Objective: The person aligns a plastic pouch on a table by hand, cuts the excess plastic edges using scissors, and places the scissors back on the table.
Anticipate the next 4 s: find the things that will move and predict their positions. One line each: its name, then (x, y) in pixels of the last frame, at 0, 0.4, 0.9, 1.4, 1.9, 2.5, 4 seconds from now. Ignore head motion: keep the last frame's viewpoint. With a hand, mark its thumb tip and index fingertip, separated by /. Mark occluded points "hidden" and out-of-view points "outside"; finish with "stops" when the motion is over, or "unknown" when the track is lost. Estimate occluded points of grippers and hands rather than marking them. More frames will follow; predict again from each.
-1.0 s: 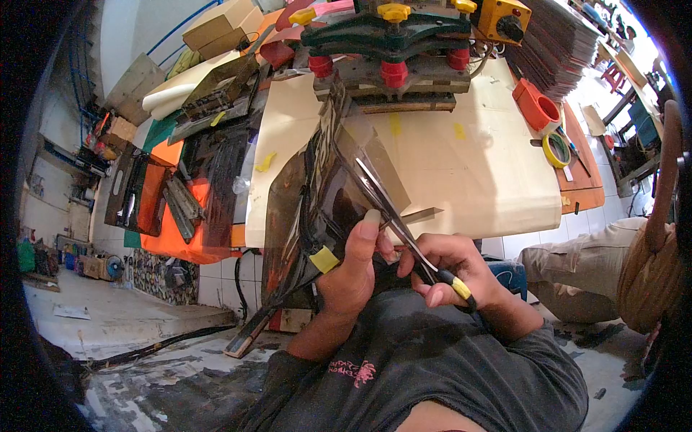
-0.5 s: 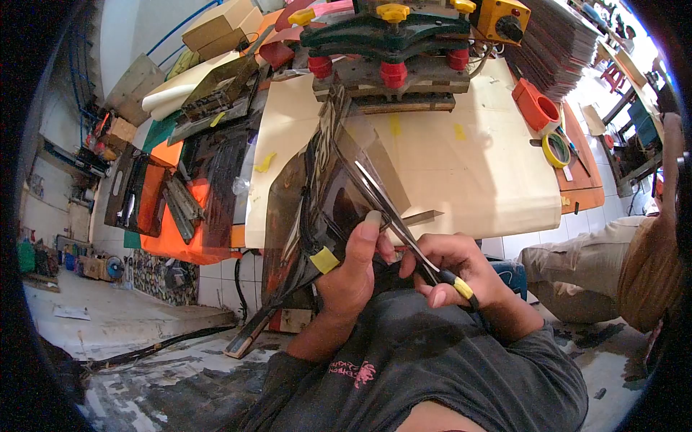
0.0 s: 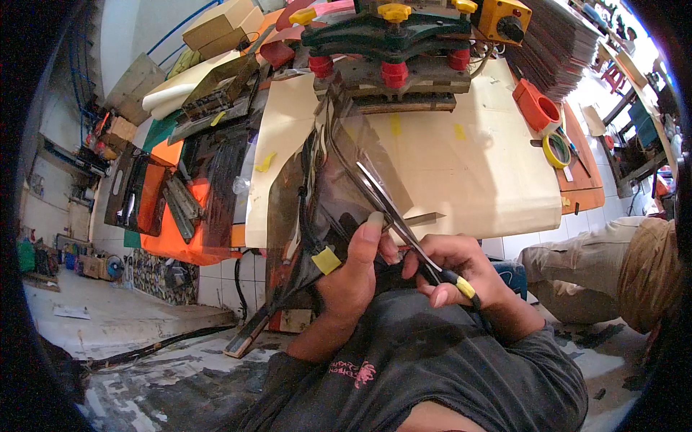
smoky transparent plastic pouch: (322, 194) (323, 196) (314, 178) (321, 176) (322, 177) (324, 175) (302, 177)
scissors with black and yellow handles: (415, 248) (417, 249) (416, 249) (420, 250) (418, 251) (418, 251) (428, 264)
left hand: (364, 218)/(381, 228) (365, 223)/(389, 226) (365, 223)/(384, 230) (367, 221)/(383, 233) (368, 227)/(386, 232) (371, 227)/(387, 230) (312, 206)/(327, 207)
right hand: (429, 305)/(411, 274) (433, 305)/(415, 274) (435, 308)/(414, 276) (439, 309)/(415, 277) (431, 311)/(414, 276) (427, 311)/(415, 276) (461, 314)/(439, 260)

